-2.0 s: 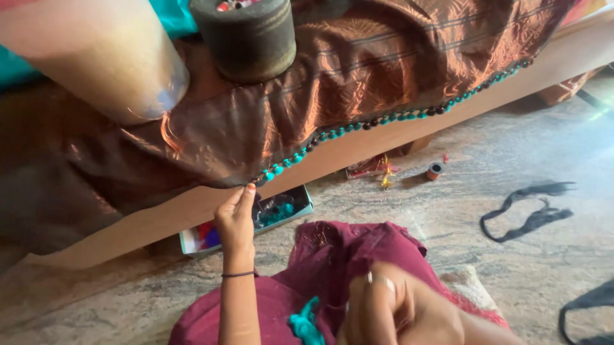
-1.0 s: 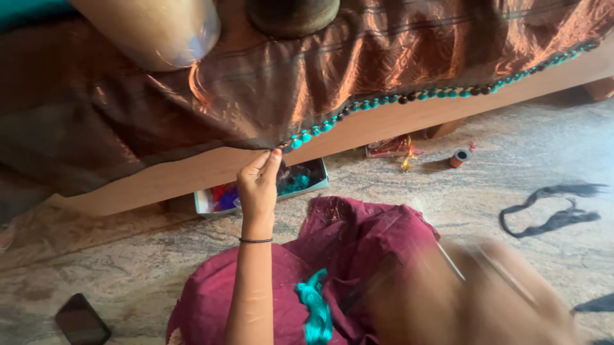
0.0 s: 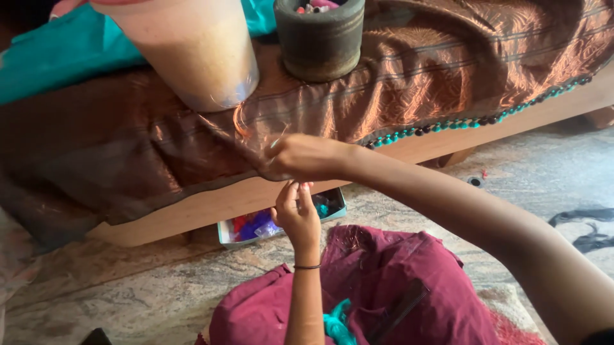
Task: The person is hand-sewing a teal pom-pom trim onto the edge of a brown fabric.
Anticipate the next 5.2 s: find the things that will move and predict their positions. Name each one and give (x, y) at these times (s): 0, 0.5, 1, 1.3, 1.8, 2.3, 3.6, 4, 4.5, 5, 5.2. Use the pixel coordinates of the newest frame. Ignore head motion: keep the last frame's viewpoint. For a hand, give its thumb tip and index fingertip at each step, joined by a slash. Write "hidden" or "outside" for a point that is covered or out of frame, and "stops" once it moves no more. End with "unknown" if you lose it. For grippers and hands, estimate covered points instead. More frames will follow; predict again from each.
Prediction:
left hand: (306, 185)/(310, 184) (307, 185)/(307, 183) (305, 186)/(313, 183) (306, 186)/(311, 183) (310, 182)/(310, 182) (310, 185)/(316, 181) (309, 180)/(316, 180) (313, 179)/(310, 178) (310, 177)/(315, 182) (315, 173)/(316, 178) (313, 172)/(314, 176)
right hand: (282, 169)/(285, 166) (293, 181)/(289, 177) (312, 188)/(308, 182) (323, 185)/(322, 182) (297, 177)/(297, 172) (323, 181)/(315, 176) (318, 183)/(312, 177) (323, 184)/(312, 175) (326, 177)/(326, 174) (325, 166)/(321, 168) (322, 169)/(319, 168)

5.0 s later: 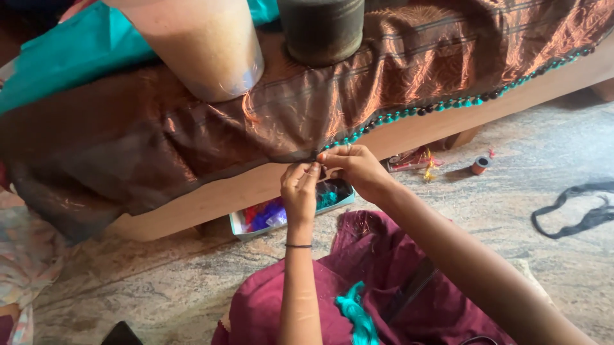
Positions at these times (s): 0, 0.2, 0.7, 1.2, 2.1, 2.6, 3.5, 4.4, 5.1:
black thread tuft on a needle: hidden (319, 174) (315, 164) (314, 159) (316, 157) (313, 154) (307, 160) (313, 159) (322, 162)
brown fabric with teal pom-pom trim: (319, 103) (319, 103) (311, 96) (311, 93) (312, 96) (308, 98) (305, 96) (315, 97) (323, 96)
left hand: (314, 164)/(316, 169) (312, 164)/(314, 167) (311, 159)/(310, 148) (304, 149)/(305, 150) (310, 147)/(307, 147) (300, 145)/(298, 148) (300, 148)/(300, 148) (297, 150)/(295, 156) (314, 147)/(313, 166)
right hand: (324, 157)/(321, 159) (322, 160)/(319, 160) (318, 147)/(316, 150) (317, 158)/(318, 158) (315, 155)/(316, 145) (324, 147)/(324, 146) (311, 146)/(311, 137) (326, 145)/(326, 146) (325, 141)/(325, 144)

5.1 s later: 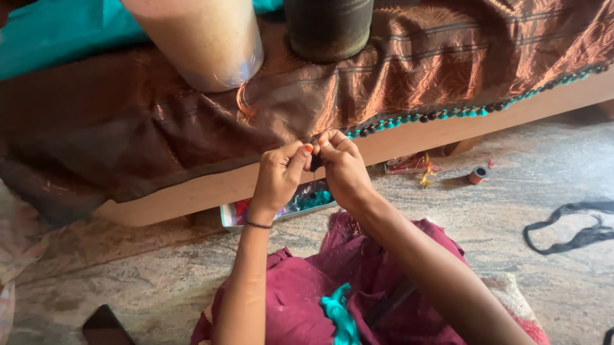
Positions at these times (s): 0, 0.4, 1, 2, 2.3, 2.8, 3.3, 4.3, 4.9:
black-handled scissors: outside outside outside (419, 226) (417, 225) (422, 224) (426, 180) (404, 168) (403, 198)
black thread tuft on a needle: (316, 161) (318, 161) (362, 169) (344, 170) (343, 173) (334, 167) (336, 188) (328, 186) (324, 191)
left hand: (307, 145)/(305, 165) (298, 158)/(292, 145) (303, 154)/(302, 156) (295, 163)/(299, 161) (297, 164)/(300, 164) (302, 159)/(300, 157) (308, 168)/(316, 168) (307, 168)/(316, 166) (300, 175)/(309, 175)
right hand: (320, 140)/(320, 142) (336, 219)/(341, 218) outside (393, 238)/(415, 254) (394, 241)/(414, 252) (409, 239)/(421, 250) (428, 209)/(423, 179) (410, 196)/(418, 174) (418, 233)/(430, 214)

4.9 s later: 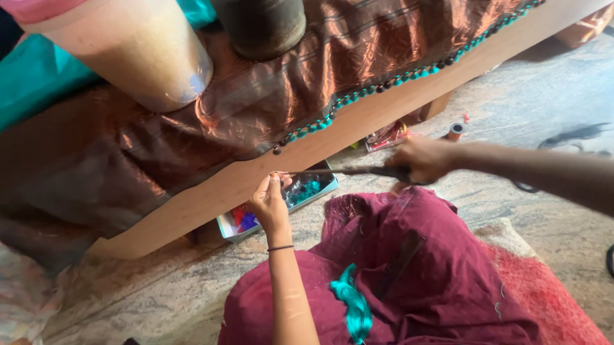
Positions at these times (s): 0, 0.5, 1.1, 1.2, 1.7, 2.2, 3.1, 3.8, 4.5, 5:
black-handled scissors: (360, 171) (431, 321) hidden hidden hidden hidden (417, 290) stops
black thread tuft on a needle: (282, 182) (285, 190) (315, 201) (321, 204) (336, 211) (337, 210) (461, 188) (502, 252) stops
brown fabric with teal pom-pom trim: (273, 96) (273, 96) (273, 96) (273, 96) (273, 96) (255, 96) (261, 98) (267, 98) (267, 103) (262, 102)
left hand: (274, 174)/(283, 172) (275, 182)/(284, 181) (289, 189)/(292, 190) (286, 186)/(285, 188) (276, 180)/(279, 180) (258, 156)/(263, 150) (247, 157)/(258, 147) (273, 147)/(272, 141) (282, 142)/(295, 142) (294, 148)/(303, 146)
right hand: (395, 200)/(402, 179) (454, 316)/(440, 318) (320, 218)/(322, 229) (329, 223)/(329, 232) (339, 230)/(340, 239) (340, 229)/(341, 237) (464, 212)/(466, 218) (311, 146)/(306, 144) (317, 139)/(314, 141) (364, 89)/(357, 91)

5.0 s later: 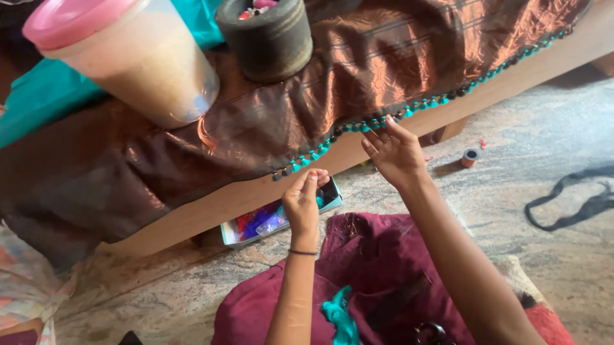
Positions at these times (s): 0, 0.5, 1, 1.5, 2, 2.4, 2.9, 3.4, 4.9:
left hand: (311, 172)/(320, 170) (304, 172)/(305, 169) (303, 167)/(308, 156) (306, 165)/(308, 158) (337, 190)/(340, 194) (354, 205)/(343, 203) unknown
right hand: (391, 118)/(383, 118) (383, 146)/(374, 138) (376, 155)/(368, 149) (377, 159)/(368, 155) (382, 164)/(374, 163) (395, 151)/(391, 143) (331, 149)/(333, 136) (318, 151)/(320, 136) (465, 84)/(457, 89)

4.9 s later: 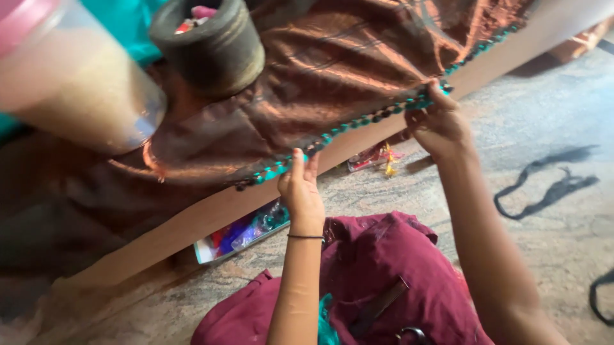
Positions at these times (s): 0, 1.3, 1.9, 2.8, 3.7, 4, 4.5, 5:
dark brown comb: (380, 306) (380, 306) (380, 306) (380, 306) (380, 306) (380, 306) (368, 304) (480, 234)
teal thread bundle on a needle: (326, 320) (326, 320) (326, 320) (326, 320) (323, 339) (309, 338) (309, 332) (407, 176)
brown fabric with teal pom-pom trim: (264, 120) (212, 133) stops
left hand: (295, 154)/(302, 161) (310, 289)/(311, 283) (286, 283)/(290, 275) outside/(314, 329) outside/(309, 342) outside (307, 296)/(313, 285) (370, 172)/(383, 166)
right hand: (438, 82)/(430, 87) (562, 309)/(562, 308) (528, 284)/(530, 283) outside outside outside (398, 308)/(391, 289) (489, 266)/(488, 259)

